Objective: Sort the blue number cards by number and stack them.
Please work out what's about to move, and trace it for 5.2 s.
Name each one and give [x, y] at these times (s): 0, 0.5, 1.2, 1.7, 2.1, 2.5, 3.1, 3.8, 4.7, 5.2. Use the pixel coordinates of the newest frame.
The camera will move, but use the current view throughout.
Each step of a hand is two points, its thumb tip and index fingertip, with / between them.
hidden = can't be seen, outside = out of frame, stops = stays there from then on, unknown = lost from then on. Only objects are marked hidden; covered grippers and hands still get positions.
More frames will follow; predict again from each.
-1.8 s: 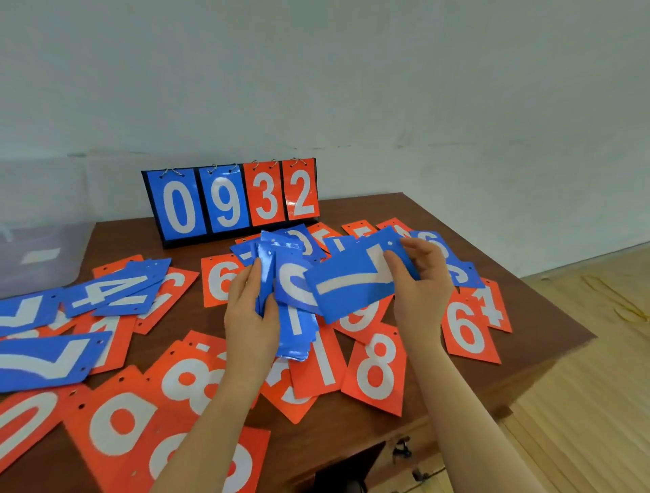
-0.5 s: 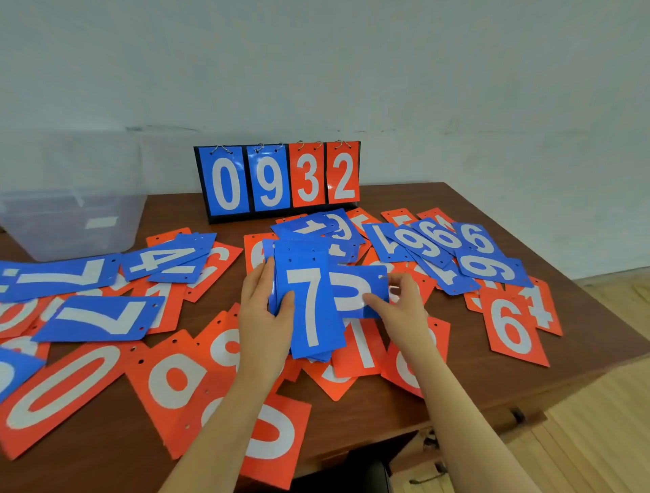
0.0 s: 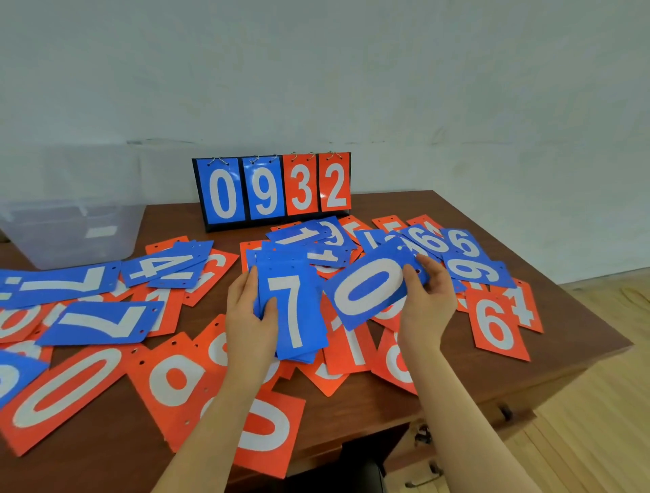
stack of blue number cards: [286, 305] [302, 303] [276, 264] [266, 267] [254, 288] [265, 296] [252, 257] [226, 257] [266, 264] [263, 268]
blue 0 card: [370, 285] [323, 305] [283, 266] [273, 270] [259, 291] hidden hidden hidden hidden hidden
blue 1 card: [323, 256] [322, 255] [322, 254] [316, 243] [321, 257] [281, 299] [257, 251] [231, 251] hidden hidden
blue 1 card: [297, 236] [297, 236] [297, 236] [297, 236] [297, 236] [297, 236] [300, 238] [284, 219] [275, 268] [271, 270]
blue 6 card: [330, 232] [330, 232] [330, 232] [330, 232] [330, 232] [330, 232] [330, 232] hidden [319, 232] [310, 267]
left hand: [271, 294]/[252, 261] [288, 289]/[271, 257] [262, 257]/[239, 237] [251, 261]/[223, 237] [238, 281]/[211, 254] [253, 285]/[226, 257] [237, 250]/[211, 231] [211, 253]/[182, 230] [252, 256]/[225, 232] [248, 260]/[222, 240]
right hand: [410, 265]/[420, 254] [335, 264]/[342, 249] [322, 259]/[346, 246] [344, 239]/[357, 224] [347, 220]/[354, 213] [289, 255]/[299, 236] [302, 234]/[321, 229] [312, 209]/[320, 200] [312, 231]/[318, 222] [314, 264]/[311, 269]

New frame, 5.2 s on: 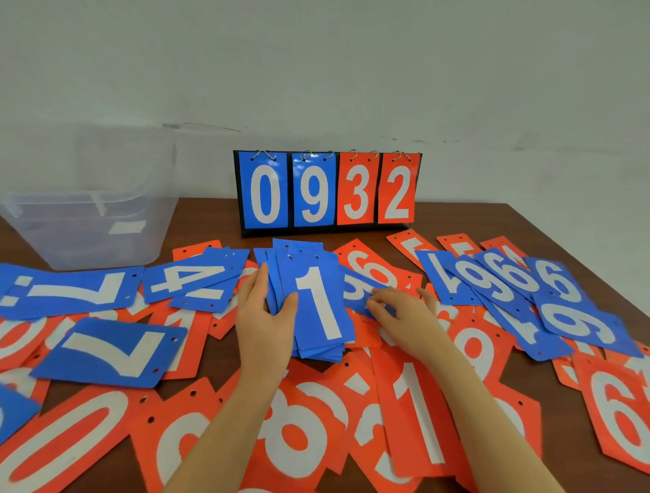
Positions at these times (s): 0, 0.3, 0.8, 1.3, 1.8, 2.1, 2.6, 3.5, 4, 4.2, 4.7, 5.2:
stack of blue number cards: [310, 300] [310, 302] [294, 307] [333, 331] [417, 348] [427, 332] [395, 313] [380, 308] [365, 311] [386, 316] [408, 327] [427, 327]
blue 1 card: [319, 302] [319, 304] [303, 311] [341, 316] hidden hidden hidden hidden hidden hidden hidden hidden
blue 6 card: [359, 291] [367, 298] [375, 284] [386, 359] [435, 357] [441, 336] [408, 315] [394, 314] [373, 317] hidden hidden hidden
blue 6 card: [483, 282] [483, 282] [483, 282] [483, 282] [483, 282] [486, 278] [437, 298] [454, 256] [406, 303] [390, 319] [412, 329] [428, 328]
blue 1 card: [524, 329] [524, 329] [524, 329] [524, 329] [524, 329] [506, 317] [474, 295] [523, 331] [523, 331] [523, 331] [471, 307] [478, 312]
left hand: [292, 289]/[262, 258] [292, 292]/[263, 259] [276, 298]/[245, 257] [321, 322]/[295, 273] [404, 334]/[377, 288] [412, 319]/[385, 279] [378, 302]/[351, 269] [363, 297]/[342, 254] [350, 301]/[325, 259] [372, 300]/[346, 262] [395, 316]/[370, 274] [411, 314]/[387, 272]
right hand: [371, 297]/[366, 300] [370, 306]/[393, 287] [409, 275]/[420, 241] [407, 295]/[411, 283] [468, 302]/[472, 280] [492, 307]/[498, 291] [459, 295]/[469, 284] [499, 246]/[516, 230] [445, 264]/[456, 252] [420, 277]/[432, 263] [484, 316]/[506, 305] [476, 324]/[511, 311]

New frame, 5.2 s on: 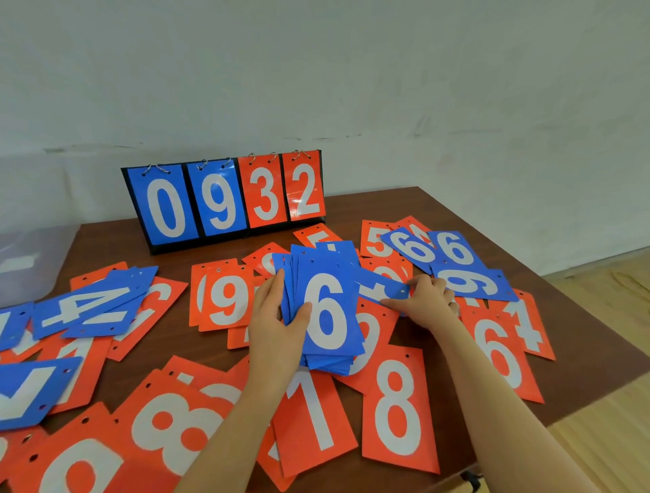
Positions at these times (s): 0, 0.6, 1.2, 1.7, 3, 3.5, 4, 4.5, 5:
stack of blue number cards: [321, 309] [303, 313] [304, 314] [281, 299] [284, 324] [359, 325] [342, 306] [343, 302] [333, 300]
blue 6 card: [327, 310] [307, 313] hidden hidden hidden hidden hidden hidden hidden
blue 1 card: [378, 288] [383, 237] [328, 315] [285, 297] [285, 318] hidden hidden hidden hidden
blue 1 card: [339, 252] [339, 252] [334, 259] [331, 263] [321, 352] [371, 334] [356, 302] [354, 297] [343, 296]
blue 6 card: [470, 283] [470, 283] [470, 283] [470, 283] [470, 283] [470, 283] [411, 284] [393, 298] [399, 280]
left hand: [305, 300]/[280, 265] [285, 301]/[264, 269] [290, 298]/[270, 266] [262, 290]/[235, 260] [272, 309]/[255, 267] [351, 313]/[327, 269] [329, 294]/[303, 262] [329, 290]/[305, 259] [318, 288]/[299, 257]
right hand: [380, 298]/[412, 282] [418, 244]/[435, 232] [336, 269]/[340, 257] [338, 278]/[373, 273] [348, 282]/[344, 270] [417, 276]/[427, 261] [400, 295]/[393, 294] [390, 291]/[411, 267] [414, 257]/[429, 237]

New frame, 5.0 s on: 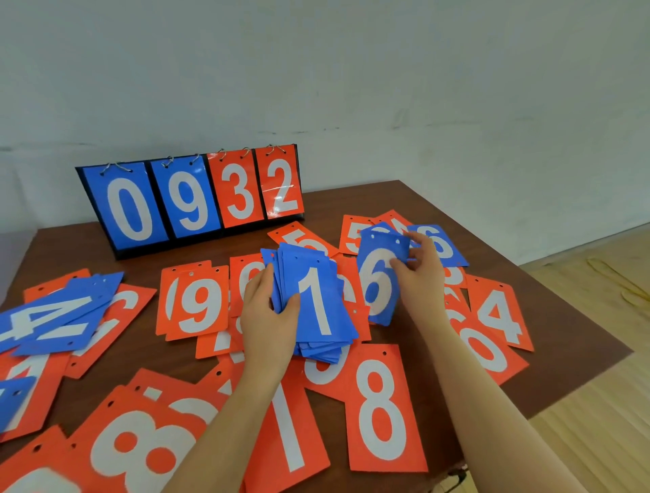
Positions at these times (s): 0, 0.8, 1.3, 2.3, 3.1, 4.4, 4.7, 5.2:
stack of blue number cards: [310, 302] [335, 297] [319, 278] [310, 284] [310, 297] [321, 283] [317, 280] [313, 271]
blue 6 card: [380, 278] [346, 298] [326, 277] [316, 282] [315, 293] hidden hidden hidden
blue 9 card: [392, 243] [392, 243] [376, 242] [356, 267] [378, 227] [327, 281] [322, 279] [319, 269]
blue 9 card: [440, 245] [440, 245] [440, 245] [440, 245] [440, 245] [364, 253] [365, 262] [367, 256]
left hand: [294, 290]/[274, 258] [324, 283]/[295, 249] [303, 264]/[278, 239] [294, 271]/[271, 244] [291, 281]/[273, 247] [307, 271]/[283, 244] [303, 269]/[280, 241] [296, 258]/[273, 229]
right hand: [394, 254]/[408, 233] [357, 262]/[370, 241] [376, 259]/[378, 249] [359, 273]/[378, 258] [420, 215]/[433, 201] [375, 268]/[370, 271] [374, 272]/[395, 255] [390, 259]/[391, 240]

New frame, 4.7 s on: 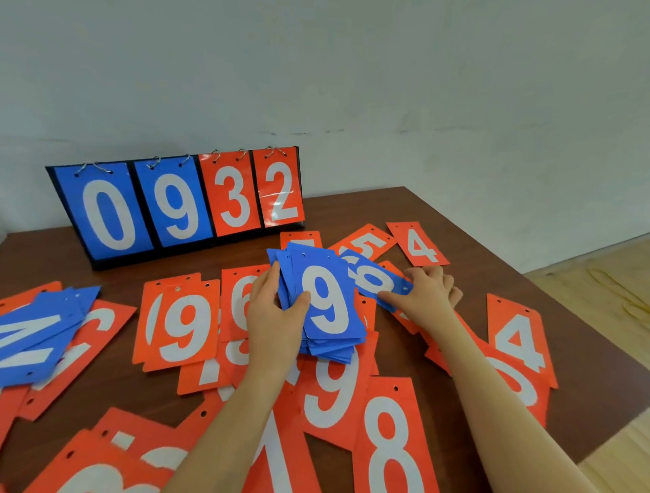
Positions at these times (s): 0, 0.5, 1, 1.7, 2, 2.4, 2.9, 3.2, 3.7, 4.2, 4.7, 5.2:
stack of blue number cards: [319, 301] [315, 292] [231, 372] outside outside outside outside outside outside outside outside outside
blue 9 card: [325, 299] [322, 291] [232, 382] hidden hidden hidden hidden hidden hidden hidden hidden hidden
blue 9 card: [372, 278] [375, 273] [346, 287] outside outside outside outside outside hidden hidden hidden hidden
blue 4 card: [22, 330] [22, 330] [22, 330] [22, 330] [22, 330] [38, 321] outside outside outside outside outside outside
blue 7 card: [26, 359] [26, 359] [26, 359] [26, 359] [26, 359] [26, 359] [26, 359] [26, 359] [26, 359] [55, 329] [19, 336] outside
left hand: [303, 288]/[278, 256] [296, 278]/[271, 243] [207, 357]/[175, 302] outside outside outside outside outside outside outside outside outside
right hand: [381, 289]/[404, 270] [400, 277]/[401, 256] [406, 253]/[407, 232] [14, 421]/outside [13, 350]/[38, 338] [38, 327]/[92, 304] [22, 263]/[54, 236] [7, 275]/[37, 249] outside [45, 322]/[77, 279] [55, 287]/[43, 263] outside

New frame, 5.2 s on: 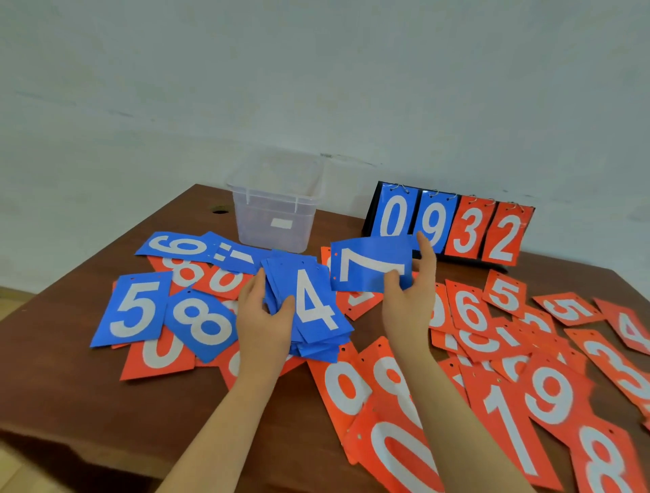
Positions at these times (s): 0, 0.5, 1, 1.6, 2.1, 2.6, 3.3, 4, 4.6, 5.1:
stack of blue number cards: [307, 305] [306, 327] [268, 338] [230, 317] [247, 330] [285, 342] [306, 338] [294, 333] [319, 327] [318, 330]
blue 4 card: [315, 301] [313, 332] hidden hidden hidden hidden hidden hidden hidden hidden
blue 7 card: [372, 264] [354, 295] [241, 345] [203, 312] [223, 333] [271, 349] hidden hidden hidden hidden
blue 7 card: [300, 311] [300, 311] [300, 311] [295, 306] [331, 285] [342, 347] [317, 341] [298, 342] [321, 333] [320, 337]
blue 8 card: [202, 321] [202, 321] [202, 321] [202, 321] [202, 321] [202, 321] [202, 321] [202, 321] [249, 340] [258, 335]
left hand: [289, 292]/[262, 262] [283, 312]/[255, 280] [256, 331]/[222, 303] [217, 309]/[185, 276] [236, 322]/[211, 287] [279, 332]/[266, 294] [295, 324]/[266, 278] [283, 321]/[258, 277] [258, 346]/[264, 332] [277, 338]/[246, 295]
right hand: [392, 270]/[418, 231] [378, 292]/[406, 258] [312, 329]/[324, 327] [301, 318]/[333, 295] [372, 279]/[391, 263] [368, 292]/[362, 279] [330, 317]/[348, 291] [298, 331]/[336, 282] [322, 324]/[340, 288] [325, 325]/[340, 294]

